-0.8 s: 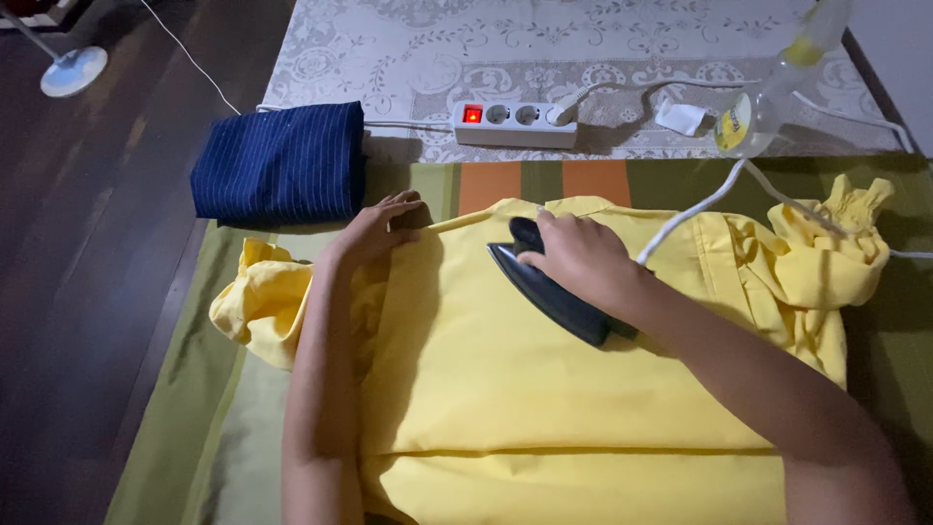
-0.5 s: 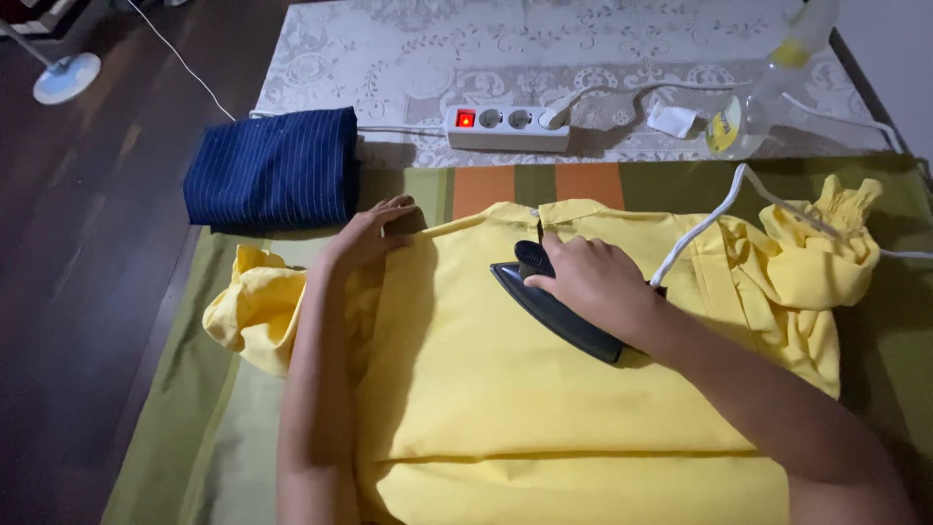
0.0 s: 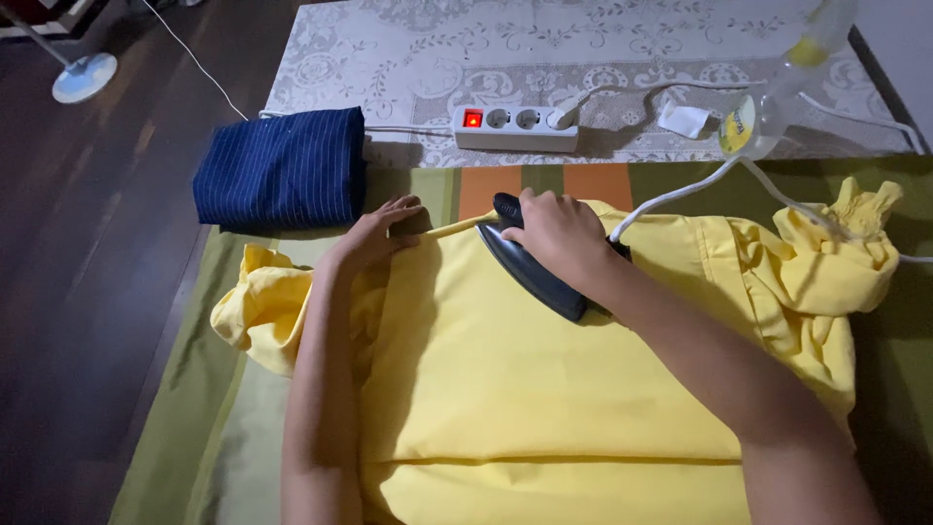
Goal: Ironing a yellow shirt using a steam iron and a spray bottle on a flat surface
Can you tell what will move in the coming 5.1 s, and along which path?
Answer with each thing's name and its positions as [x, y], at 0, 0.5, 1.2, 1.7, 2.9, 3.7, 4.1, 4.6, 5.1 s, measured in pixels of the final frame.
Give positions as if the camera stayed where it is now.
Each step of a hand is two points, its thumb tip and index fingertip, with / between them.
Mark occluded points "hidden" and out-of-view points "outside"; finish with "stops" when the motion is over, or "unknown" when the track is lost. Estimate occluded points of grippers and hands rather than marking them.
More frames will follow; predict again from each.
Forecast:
black steam iron: [551, 262] [572, 295] [586, 291] [603, 314] [535, 288] [527, 305] [544, 314] [645, 307] [639, 309]
right hand: [502, 238]/[535, 215] [526, 270]/[552, 238] [541, 267]/[571, 240] [562, 295]/[595, 268] [491, 272]/[519, 242] [478, 292]/[508, 267] [498, 300]/[528, 272] [613, 278]/[654, 258] [606, 275]/[646, 255]

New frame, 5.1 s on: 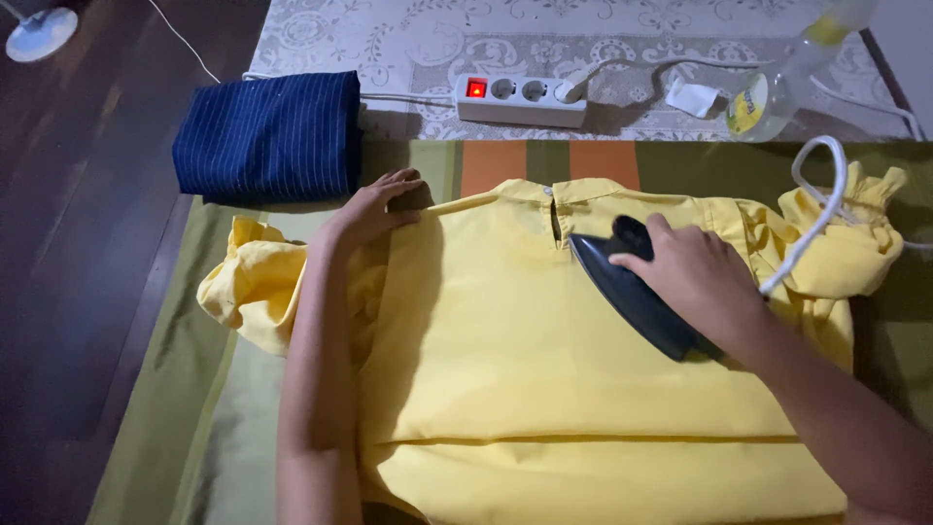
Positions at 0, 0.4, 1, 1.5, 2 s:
black steam iron: [646, 293] [644, 290] [644, 277] [652, 282] [645, 270]
left hand: [415, 219]/[421, 182] [485, 190]/[493, 181] [555, 190]/[553, 177] stops
right hand: [615, 258]/[656, 238] [611, 255]/[648, 235] [610, 243]/[649, 221] [618, 249]/[654, 230] [607, 236]/[645, 216]

